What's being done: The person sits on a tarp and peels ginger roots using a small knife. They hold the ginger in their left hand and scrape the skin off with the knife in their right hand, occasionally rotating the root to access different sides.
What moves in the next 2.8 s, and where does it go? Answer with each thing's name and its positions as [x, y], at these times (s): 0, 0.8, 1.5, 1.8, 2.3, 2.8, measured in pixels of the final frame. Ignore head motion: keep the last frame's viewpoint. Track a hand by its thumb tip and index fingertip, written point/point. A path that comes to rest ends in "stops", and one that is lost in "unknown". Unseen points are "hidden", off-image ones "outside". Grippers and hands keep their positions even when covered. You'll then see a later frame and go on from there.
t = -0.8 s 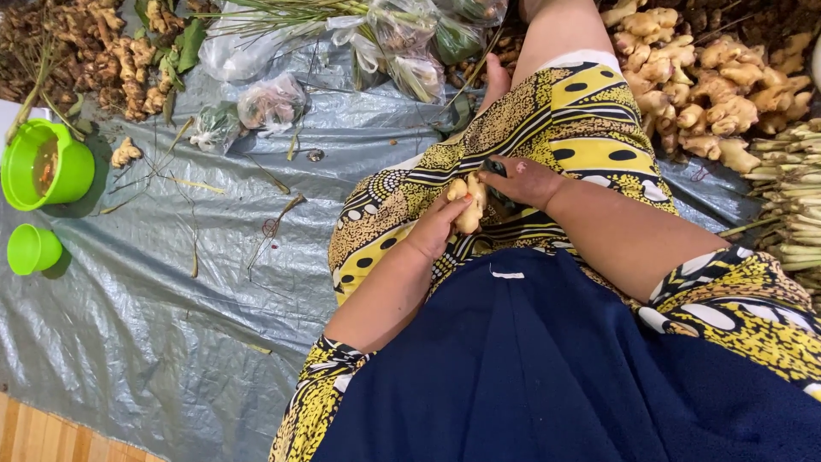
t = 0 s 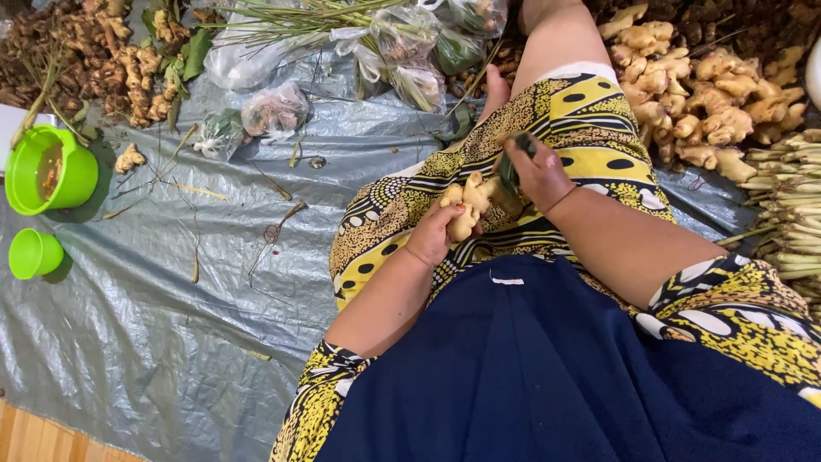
pale knobby ginger root: [467, 204] [467, 201] [469, 203] [453, 200] [459, 189] [463, 195]
dark green scouring pad: [512, 167] [512, 169] [516, 166] [484, 182] [531, 149] [507, 161]
left hand: [462, 207]/[458, 202] [460, 207]/[456, 201] [464, 205]/[462, 198] [450, 197]/[447, 191] [447, 200]/[451, 188] [454, 204]/[459, 185]
right hand: [504, 142]/[495, 146] [498, 149]/[493, 149] [496, 145]/[493, 153] [470, 187]/[462, 154] [533, 132]/[513, 123] [492, 154]/[488, 158]

